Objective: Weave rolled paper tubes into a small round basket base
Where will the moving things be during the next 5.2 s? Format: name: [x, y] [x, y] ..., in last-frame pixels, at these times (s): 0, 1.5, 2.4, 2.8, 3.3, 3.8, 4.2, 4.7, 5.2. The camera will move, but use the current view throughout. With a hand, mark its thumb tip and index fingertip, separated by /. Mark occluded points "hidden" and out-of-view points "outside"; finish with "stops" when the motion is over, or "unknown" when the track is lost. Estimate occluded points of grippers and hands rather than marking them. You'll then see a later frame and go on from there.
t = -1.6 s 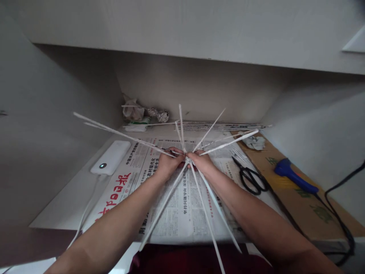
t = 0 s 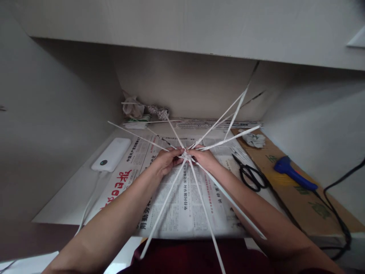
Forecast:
left hand: [185, 150]/[183, 149] [185, 148]/[180, 150] [189, 153]/[180, 153] [191, 156]/[181, 154] [188, 154]/[184, 151] [190, 153]/[182, 150] [185, 156]/[184, 146] [187, 154]/[183, 153] [185, 152]/[179, 152]
right hand: [185, 150]/[186, 150] [187, 143]/[188, 147] [186, 150]/[186, 152] [187, 148]/[186, 149] [188, 147]/[189, 151] [186, 149]/[189, 153] [189, 147]/[192, 150] [186, 149]/[189, 151] [186, 151]/[194, 159]

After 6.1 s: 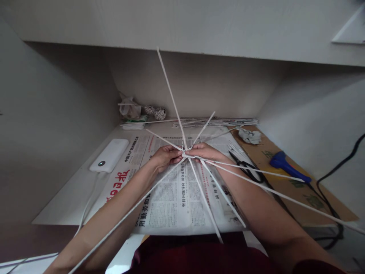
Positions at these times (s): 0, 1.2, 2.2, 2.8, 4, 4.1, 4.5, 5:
woven paper-tube basket base with long spokes: [186, 154] [185, 156] [185, 157] [184, 157] [183, 156] [183, 156] [180, 160] [181, 163]
left hand: [185, 153]/[182, 150] [185, 154]/[181, 150] [186, 156]/[183, 151] [186, 156]/[184, 152] [185, 147]/[178, 148] [184, 147]/[178, 148] [174, 138]/[174, 136] [173, 135]/[171, 124]
right hand: [183, 152]/[192, 156] [182, 155]/[188, 154] [183, 155]/[189, 154] [183, 155]/[186, 154] [179, 152]/[185, 154] [179, 151]/[185, 154] [177, 156]/[182, 156] [179, 160]/[181, 161]

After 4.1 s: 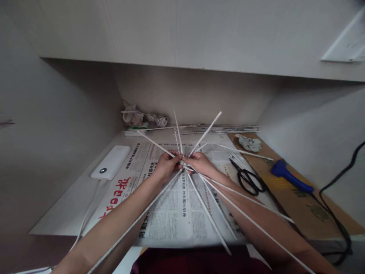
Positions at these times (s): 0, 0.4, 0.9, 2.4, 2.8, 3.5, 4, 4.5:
woven paper-tube basket base with long spokes: [184, 164] [181, 168] [182, 171] [189, 169] [190, 167] [190, 167] [190, 169] [190, 170]
left hand: [186, 154]/[179, 155] [176, 145]/[176, 143] [174, 143]/[173, 132] [190, 164]/[189, 163] [191, 164]/[187, 161] [192, 165]/[188, 162] [193, 167]/[188, 167] [192, 166]/[187, 167]
right hand: [180, 158]/[186, 162] [178, 164]/[183, 164] [180, 167]/[182, 169] [189, 167]/[190, 170] [189, 161]/[191, 168] [189, 162]/[193, 163] [186, 162]/[193, 163] [189, 165]/[194, 165]

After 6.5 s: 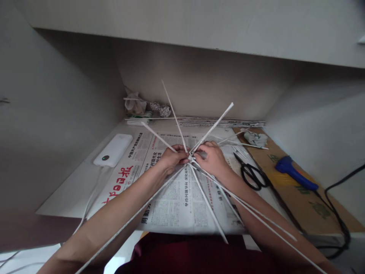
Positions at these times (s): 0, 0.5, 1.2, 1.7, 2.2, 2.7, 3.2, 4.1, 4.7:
woven paper-tube basket base with long spokes: [190, 158] [189, 158] [190, 159] [191, 159] [193, 162] [193, 160] [187, 149] [197, 150] [196, 148]
left hand: [192, 154]/[188, 150] [192, 150]/[187, 152] [192, 157]/[189, 151] [194, 159]/[192, 153] [199, 162]/[193, 155] [193, 156]/[189, 152] [184, 147]/[180, 144] [197, 144]/[191, 144] [197, 143]/[191, 143]
right hand: [196, 153]/[195, 153] [195, 154]/[190, 155] [196, 156]/[190, 154] [193, 156]/[192, 156] [197, 148]/[198, 141] [210, 138]/[209, 139] [196, 149]/[195, 152] [200, 147]/[200, 148] [201, 147]/[201, 150]

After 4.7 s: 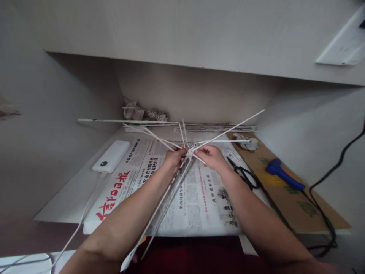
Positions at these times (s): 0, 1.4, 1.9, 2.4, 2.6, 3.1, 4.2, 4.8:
woven paper-tube basket base with long spokes: [190, 152] [195, 159] [195, 159] [195, 159] [195, 158] [195, 158] [190, 158] [185, 151]
left hand: [191, 148]/[185, 147] [195, 156]/[192, 154] [193, 152]/[191, 150] [195, 155]/[191, 151] [196, 154]/[192, 152] [196, 155]/[191, 154] [193, 156]/[188, 154] [186, 149]/[182, 148]
right hand: [194, 151]/[195, 154] [193, 151]/[196, 156] [194, 151]/[195, 154] [193, 153]/[195, 154] [192, 150]/[196, 155] [193, 148]/[199, 154] [206, 142]/[208, 141] [209, 142]/[202, 150]

